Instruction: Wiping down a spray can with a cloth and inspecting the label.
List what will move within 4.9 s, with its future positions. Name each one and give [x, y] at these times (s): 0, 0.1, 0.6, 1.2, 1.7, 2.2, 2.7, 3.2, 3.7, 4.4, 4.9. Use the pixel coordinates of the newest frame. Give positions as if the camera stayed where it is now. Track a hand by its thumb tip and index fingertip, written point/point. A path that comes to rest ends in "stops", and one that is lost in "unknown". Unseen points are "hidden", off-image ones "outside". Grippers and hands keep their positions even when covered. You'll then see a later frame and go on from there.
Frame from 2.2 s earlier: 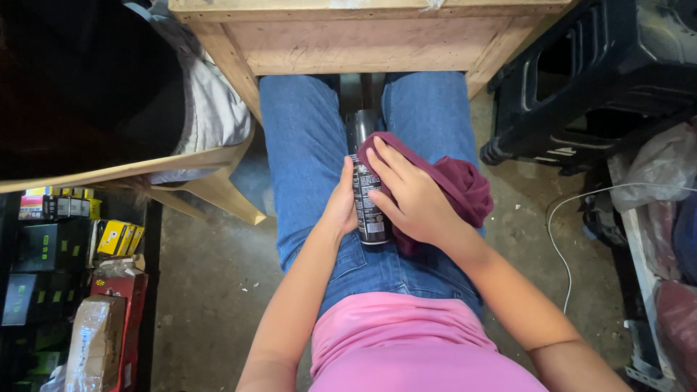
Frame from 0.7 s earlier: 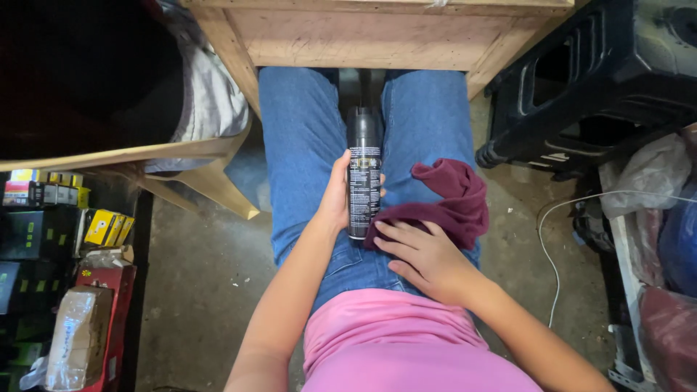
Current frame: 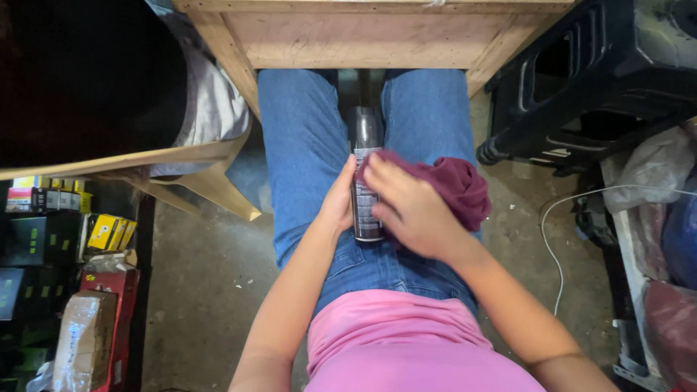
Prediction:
maroon cloth: [449, 189] [446, 198] [447, 202] [450, 192] [450, 205] [452, 188] [448, 203] [449, 201] [447, 198] [455, 190] [450, 198]
left hand: [350, 156]/[373, 158] [351, 154]/[374, 157] [333, 151]/[373, 158] [355, 153]/[371, 150] [348, 150]/[376, 157] [351, 154]/[370, 158] [353, 153]/[377, 154] [349, 154]/[375, 155] [349, 154]/[375, 154] [355, 156]/[373, 156] [357, 155]/[370, 152]
right hand: [374, 208]/[362, 172] [370, 238]/[358, 202] [373, 240]/[361, 206] [374, 221]/[370, 179] [380, 256]/[366, 236] [364, 193]/[359, 160] [371, 253]/[358, 225] [368, 242]/[357, 202] [373, 244]/[357, 201] [373, 200]/[369, 150] [378, 232]/[378, 180]

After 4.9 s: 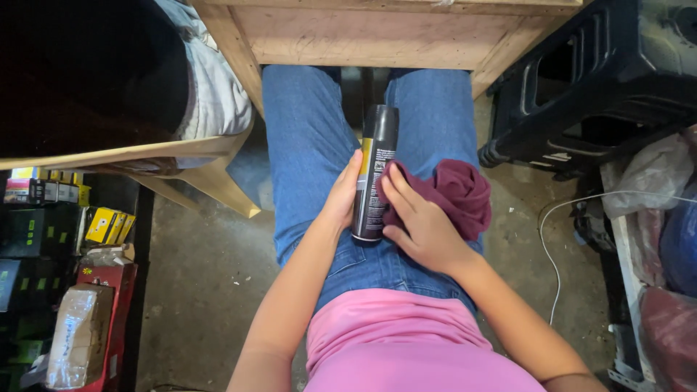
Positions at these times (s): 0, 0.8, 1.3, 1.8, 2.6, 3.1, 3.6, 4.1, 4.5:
maroon cloth: [452, 197] [459, 189] [461, 190] [457, 197] [456, 196] [462, 186] [462, 194] [463, 189] [465, 182]
left hand: [359, 154]/[372, 151] [376, 173]/[378, 153] [372, 175]/[375, 158] [370, 175]/[375, 160] [367, 166]/[374, 148] [375, 173]/[383, 154] [361, 171]/[376, 160] stops
right hand: [380, 231]/[380, 179] [397, 174]/[401, 127] [392, 178]/[395, 132] [386, 204]/[394, 157] [385, 207]/[393, 160] [398, 167]/[407, 116] [390, 201]/[395, 154] [389, 184]/[394, 138] [384, 153]/[392, 103]

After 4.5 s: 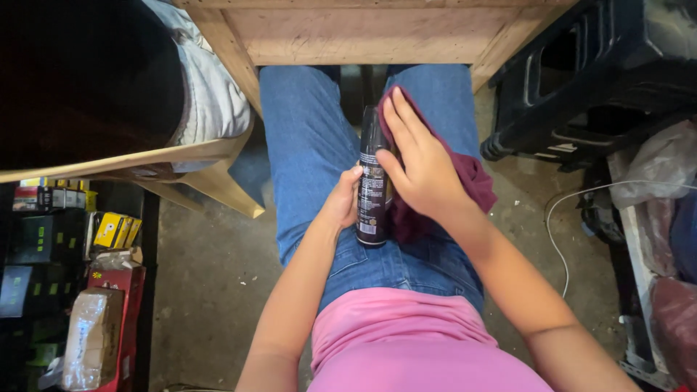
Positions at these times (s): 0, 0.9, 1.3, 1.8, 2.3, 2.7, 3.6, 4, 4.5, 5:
maroon cloth: [460, 181] [460, 181] [451, 192] [457, 180] [454, 188] [456, 189] [452, 188] [461, 179] [454, 186] [452, 186]
left hand: [360, 167]/[378, 158] [359, 169]/[375, 158] [339, 153]/[368, 157] [368, 166]/[376, 157] [367, 163]/[376, 165] [359, 162]/[374, 157] [362, 153]/[375, 147] [373, 172]/[382, 154] stops
right hand: [377, 153]/[383, 103] [388, 145]/[384, 106] [375, 203]/[373, 166] [377, 160]/[380, 114] [372, 184]/[376, 141] [386, 194]/[399, 145] [366, 207]/[379, 155] [378, 162]/[391, 108] [368, 180]/[392, 134] [363, 186]/[387, 139]

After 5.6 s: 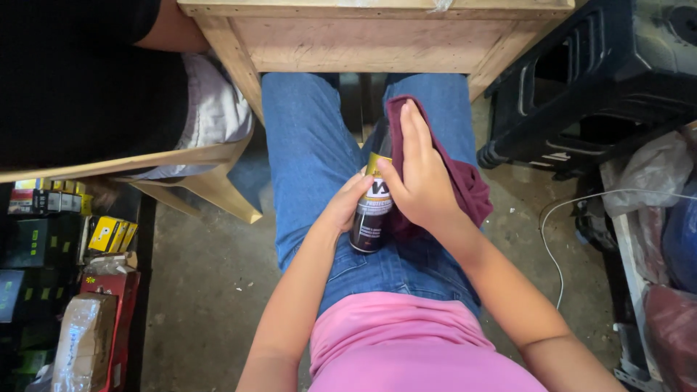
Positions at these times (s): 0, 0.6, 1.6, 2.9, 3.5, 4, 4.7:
black and yellow spray can: [376, 187] [369, 189] [368, 186] [395, 201] [419, 186] [399, 171] [349, 152]
maroon cloth: [456, 183] [447, 188] [446, 192] [450, 197] [459, 200] [456, 197] [450, 197]
left hand: [376, 175]/[379, 161] [360, 168]/[370, 173] [356, 162]/[376, 171] [400, 232]/[374, 178] [427, 222]/[399, 161] [413, 204]/[400, 166] [338, 153]/[360, 152]
right hand: [379, 162]/[401, 107] [362, 187]/[367, 145] [369, 181]/[384, 130] [407, 181]/[385, 189] [403, 188]/[390, 196] [408, 183]/[398, 184] [410, 187]/[406, 182]

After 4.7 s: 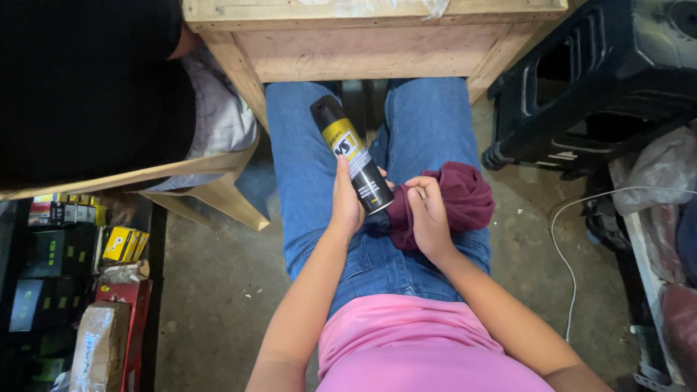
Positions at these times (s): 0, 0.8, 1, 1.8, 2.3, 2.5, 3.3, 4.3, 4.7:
black and yellow spray can: [352, 155] [351, 156] [349, 156] [358, 151] [358, 155] [358, 155] [371, 158] [381, 162] [379, 160]
left hand: [341, 156]/[363, 155] [339, 155]/[359, 155] [326, 155]/[372, 165] [360, 158]/[352, 150] [368, 165]/[366, 154] [381, 168]/[370, 158] [394, 179]/[379, 165] [382, 169]/[380, 154] [391, 175]/[379, 152]
right hand: [413, 190]/[408, 184] [383, 209]/[387, 194] [385, 205]/[390, 194] [377, 211]/[378, 205] [399, 191]/[397, 172] [398, 192]/[396, 174] [411, 184]/[405, 172] [401, 190]/[398, 173] [399, 190]/[396, 170]

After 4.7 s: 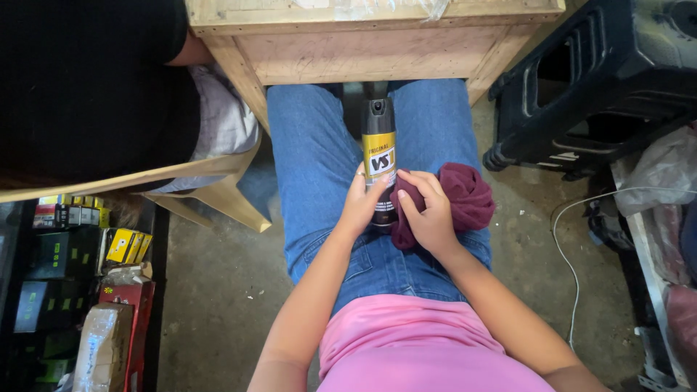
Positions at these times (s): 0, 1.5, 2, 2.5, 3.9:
black and yellow spray can: [380, 162] outside outside hidden outside
maroon cloth: [457, 200] [464, 168] [496, 109] [524, 58] [528, 69]
left hand: [392, 177]/[380, 154] outside outside outside outside
right hand: [401, 193]/[397, 173] [502, 101]/[512, 88] unknown

